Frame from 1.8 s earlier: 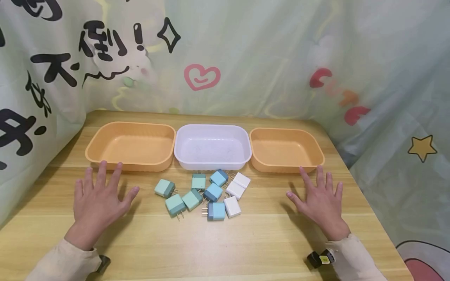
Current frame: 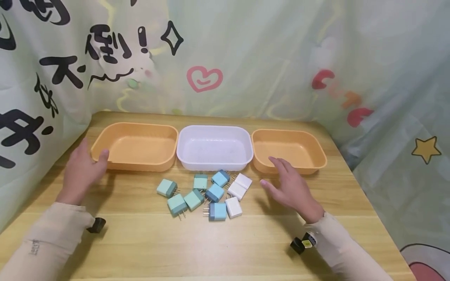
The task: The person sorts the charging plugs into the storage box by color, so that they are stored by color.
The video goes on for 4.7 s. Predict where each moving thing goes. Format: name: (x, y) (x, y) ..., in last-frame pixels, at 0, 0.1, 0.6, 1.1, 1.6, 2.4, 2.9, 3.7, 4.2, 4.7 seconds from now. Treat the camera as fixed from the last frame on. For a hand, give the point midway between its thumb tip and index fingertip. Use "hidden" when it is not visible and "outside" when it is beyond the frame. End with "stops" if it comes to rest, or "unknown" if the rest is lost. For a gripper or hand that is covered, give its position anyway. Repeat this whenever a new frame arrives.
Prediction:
white charging plug: (243, 181) (243, 181) (243, 181) (243, 181) (243, 181) (243, 180) (243, 180) (243, 177) (238, 171) (225, 164)
left hand: (97, 144) (96, 143) (97, 151) (96, 154) stops
right hand: (270, 171) (269, 171) (262, 173) (254, 177) (248, 181) (247, 181) (248, 182) (244, 176) (238, 170) (227, 164)

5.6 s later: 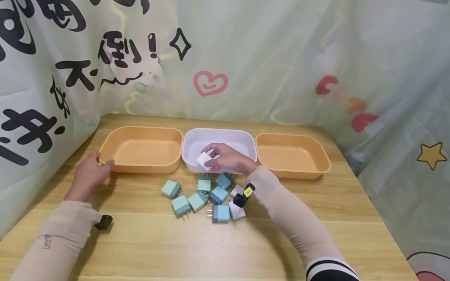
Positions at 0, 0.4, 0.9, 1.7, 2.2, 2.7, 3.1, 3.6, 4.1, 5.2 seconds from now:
white charging plug: (205, 161) (197, 158) (183, 154) (169, 147) (159, 147) (153, 146) (152, 154) (152, 157) (157, 155) (157, 155)
right hand: (206, 160) (198, 158) (184, 153) (169, 146) (160, 145) (157, 147) (156, 154) (153, 149) (154, 140) (216, 152)

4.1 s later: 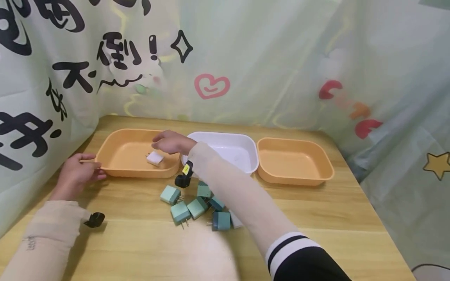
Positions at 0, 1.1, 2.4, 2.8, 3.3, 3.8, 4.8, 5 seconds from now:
white charging plug: (243, 202) (243, 202) (243, 202) (242, 199) (242, 200) (242, 200) (245, 194) (245, 192)
right hand: (154, 144) (217, 158) (245, 191) (245, 199) (245, 201) (245, 202) (246, 194) (246, 192)

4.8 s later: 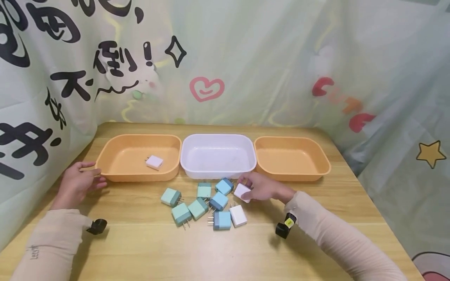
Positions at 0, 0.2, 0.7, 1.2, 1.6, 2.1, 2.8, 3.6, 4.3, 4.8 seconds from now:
white charging plug: (243, 193) (242, 191) (239, 187) (233, 183) (227, 178) (216, 173) (197, 169) (178, 163) (163, 159) (155, 154)
right hand: (244, 193) (244, 191) (240, 188) (233, 183) (227, 177) (216, 171) (197, 167) (177, 161) (162, 156) (155, 153)

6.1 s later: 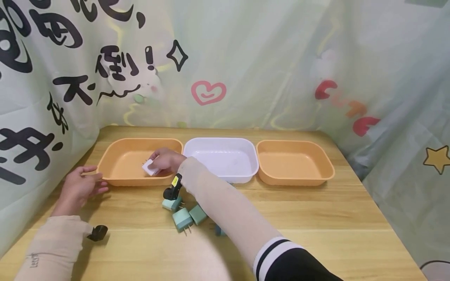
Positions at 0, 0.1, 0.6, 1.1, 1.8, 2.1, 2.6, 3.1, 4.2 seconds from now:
right hand: (150, 166) (151, 168) (157, 169) (154, 165) (169, 155) (183, 158) (215, 176) (234, 202) (246, 217)

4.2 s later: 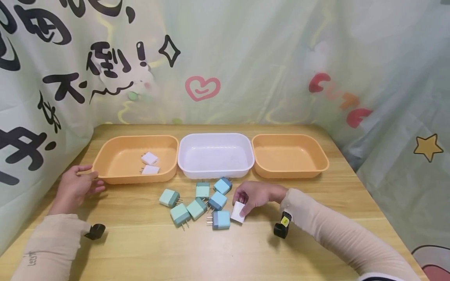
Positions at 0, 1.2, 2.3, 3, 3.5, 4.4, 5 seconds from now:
white charging plug: (238, 212) (224, 185) (184, 165) (166, 153) (157, 153) (153, 161) (157, 159)
right hand: (243, 211) (227, 184) (186, 162) (168, 150) (160, 149) (159, 157) (157, 146)

